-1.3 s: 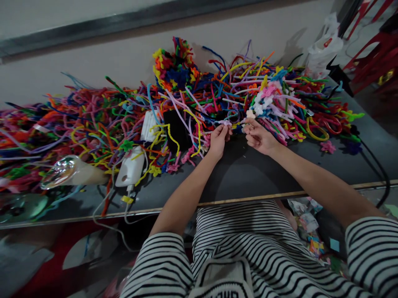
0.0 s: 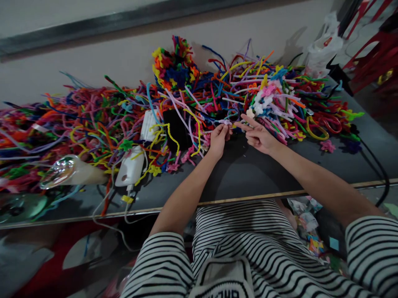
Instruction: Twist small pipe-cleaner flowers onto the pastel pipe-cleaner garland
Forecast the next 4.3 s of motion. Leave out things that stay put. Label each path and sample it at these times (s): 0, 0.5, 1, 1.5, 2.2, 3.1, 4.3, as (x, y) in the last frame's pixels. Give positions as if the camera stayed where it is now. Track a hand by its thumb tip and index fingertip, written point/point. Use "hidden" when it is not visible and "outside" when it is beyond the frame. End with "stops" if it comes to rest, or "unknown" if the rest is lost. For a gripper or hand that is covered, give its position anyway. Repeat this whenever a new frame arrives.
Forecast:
small lavender pipe-cleaner flower: (227, 123) (227, 123) (228, 123) (228, 123) (228, 123) (233, 126) (239, 130)
left hand: (228, 122)/(231, 127) (229, 122)/(231, 128) (229, 122)/(231, 128) (229, 122)/(231, 128) (229, 121)/(231, 128) (235, 127)/(237, 131) (236, 130)/(237, 132)
right hand: (246, 135)/(239, 116) (245, 138)/(238, 116) (246, 141)/(236, 114) (248, 135)/(239, 113) (261, 113)/(239, 132) (261, 112)/(235, 124) (239, 131)/(240, 131)

